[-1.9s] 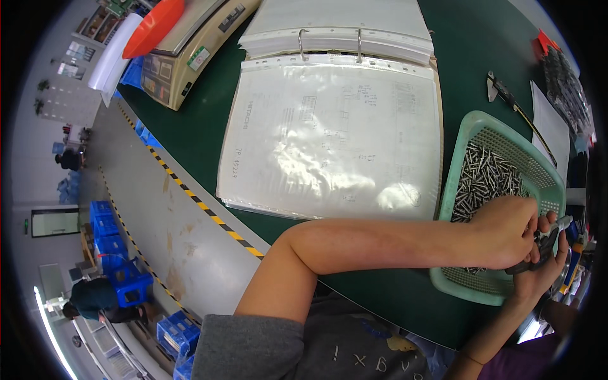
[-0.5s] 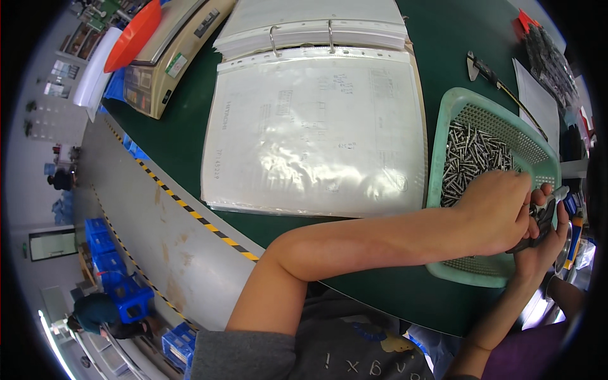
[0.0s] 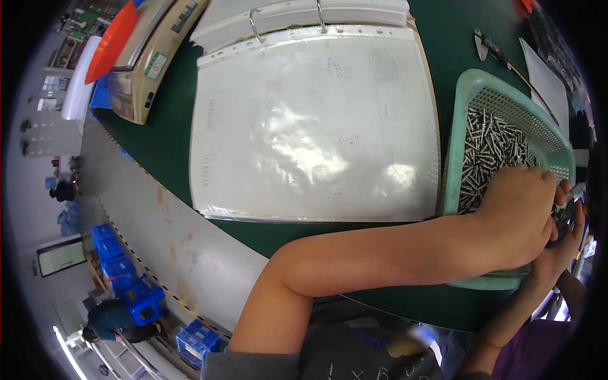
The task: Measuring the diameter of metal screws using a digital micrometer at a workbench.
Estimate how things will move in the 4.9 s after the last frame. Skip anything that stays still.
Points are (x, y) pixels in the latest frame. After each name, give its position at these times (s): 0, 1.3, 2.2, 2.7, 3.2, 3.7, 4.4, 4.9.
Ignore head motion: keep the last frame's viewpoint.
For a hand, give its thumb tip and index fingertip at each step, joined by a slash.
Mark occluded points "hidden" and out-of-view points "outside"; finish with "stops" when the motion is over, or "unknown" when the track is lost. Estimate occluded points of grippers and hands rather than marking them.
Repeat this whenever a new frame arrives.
digital micrometer: (564, 218) (559, 219) (550, 222) (553, 211) (538, 194) (537, 189) (550, 217) (549, 218)
left hand: (540, 218)/(541, 205) (533, 224)/(533, 207) (514, 196)/(519, 189) (496, 171)/(509, 165) (474, 203)/(495, 188) (502, 162)/(501, 159) (522, 206)/(523, 196) (512, 214)/(517, 206)
right hand: (573, 204)/(565, 185) (569, 204)/(560, 183) (575, 199)/(554, 185) (579, 204)/(564, 173) (563, 189)/(551, 164) (561, 181)/(551, 157) (578, 202)/(561, 179) (579, 201)/(555, 183)

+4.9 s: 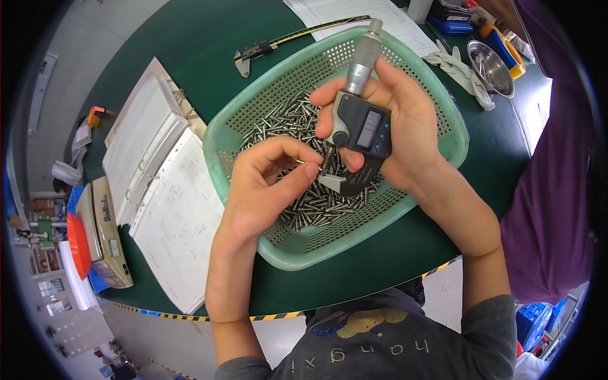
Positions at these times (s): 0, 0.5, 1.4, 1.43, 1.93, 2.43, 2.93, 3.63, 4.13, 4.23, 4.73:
digital micrometer: (359, 124) (356, 126) (343, 132) (344, 130) (345, 120) (341, 120) (343, 122) (366, 116) (368, 117) (369, 119) (362, 122)
small metal screw: hidden hidden hidden hidden hidden hidden (290, 144) (304, 151) (312, 164) stops
left hand: (315, 170)/(317, 158) (316, 173)/(318, 160) (312, 175)/(310, 163) (311, 175)/(310, 162) (312, 195)/(315, 169) (301, 179)/(302, 163) (286, 148)/(286, 138) (296, 153)/(296, 139) (307, 167)/(307, 155) (308, 167)/(308, 156) (309, 169)/(311, 160)
right hand: (385, 58)/(324, 100) (370, 52)/(326, 108) (362, 65)/(309, 113) (364, 66)/(310, 110) (375, 61)/(314, 96) (369, 64)/(312, 99) (368, 66)/(315, 99) (392, 62)/(332, 88) (392, 59)/(330, 85) (392, 57)/(330, 85) (386, 55)/(323, 95)

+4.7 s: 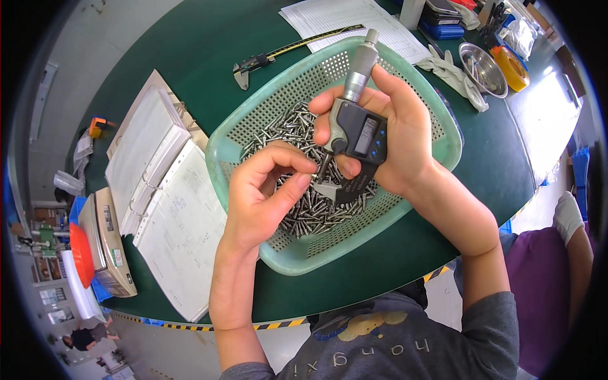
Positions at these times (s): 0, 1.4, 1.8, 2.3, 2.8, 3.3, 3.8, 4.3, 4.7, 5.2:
digital micrometer: (357, 131) (356, 123) (359, 126) (355, 132) (357, 133) (356, 123) (356, 124) (356, 129) (352, 135) (348, 142)
small metal screw: hidden hidden (295, 163) (306, 176) (307, 176) (275, 154) hidden hidden hidden hidden
small metal screw: hidden hidden hidden hidden hidden hidden hidden (295, 174) (303, 180) (307, 187)
left hand: (308, 178)/(310, 169) (309, 172)/(310, 165) (290, 161)/(291, 154) (300, 171)/(304, 169) (306, 182)/(308, 167) (286, 163)/(281, 149) (305, 188)/(303, 173) (283, 173)/(278, 168) (295, 177)/(288, 174) (298, 182)/(291, 181)
right hand: (379, 66)/(320, 107) (382, 67)/(321, 99) (385, 67)/(324, 101) (377, 66)/(317, 105) (373, 60)/(323, 113) (380, 64)/(320, 100) (382, 65)/(321, 99) (378, 67)/(320, 104) (370, 69)/(314, 111) (363, 76)/(313, 124)

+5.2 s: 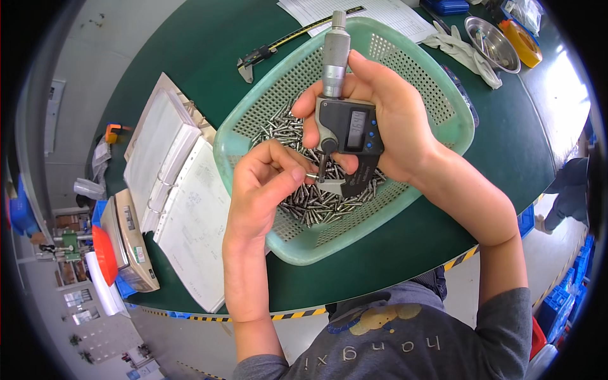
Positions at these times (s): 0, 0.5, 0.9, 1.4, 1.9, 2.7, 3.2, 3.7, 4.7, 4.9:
digital micrometer: (346, 126) (345, 128) (343, 126) (353, 110) (352, 110) (352, 116) (352, 120) (349, 122) (353, 109) (352, 108)
left hand: (300, 171)/(294, 170) (305, 175)/(297, 174) (306, 177)/(300, 164) (317, 177)/(315, 164) (319, 173)/(312, 155) (295, 171)/(294, 157) (300, 171)/(297, 164) (305, 180)/(301, 168) (338, 198)/(340, 185) (332, 181)/(327, 169)
right hand: (355, 56)/(307, 111) (341, 52)/(310, 118) (348, 49)/(305, 112) (374, 44)/(315, 88) (371, 43)/(313, 90) (369, 47)/(312, 97) (372, 48)/(311, 98) (361, 40)/(314, 105) (376, 43)/(311, 86) (375, 43)/(311, 86)

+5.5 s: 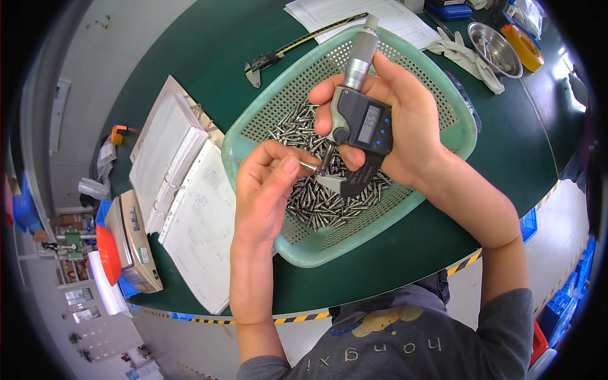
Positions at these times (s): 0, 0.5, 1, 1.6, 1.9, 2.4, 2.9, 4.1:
small metal screw: hidden hidden hidden hidden hidden (307, 159) (315, 170) hidden
left hand: (290, 159)/(295, 158) (297, 159)/(299, 162) (312, 177)/(308, 158) (338, 199)/(336, 186) (334, 200)/(331, 190) (300, 159)/(302, 149) (312, 171)/(315, 160) (327, 192)/(326, 180)
right hand: (378, 53)/(319, 96) (374, 50)/(318, 103) (366, 51)/(316, 113) (381, 53)/(324, 94) (379, 50)/(320, 94) (378, 52)/(320, 95) (373, 54)/(317, 99) (375, 54)/(318, 93)

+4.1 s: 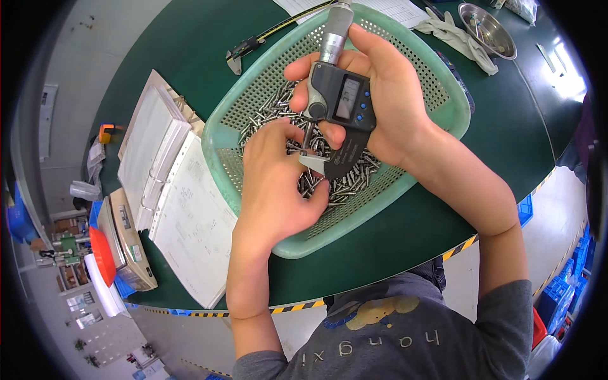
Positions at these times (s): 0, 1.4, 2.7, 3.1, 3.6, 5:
left hand: (313, 178)/(312, 165) (275, 145)/(274, 139) (288, 155)/(281, 139) (296, 162)/(293, 141) (313, 175)/(308, 166) (298, 160)/(296, 147)
right hand: (357, 30)/(297, 74) (350, 34)/(292, 82) (341, 25)/(298, 89) (347, 32)/(291, 86) (362, 30)/(303, 75) (350, 34)/(294, 87)

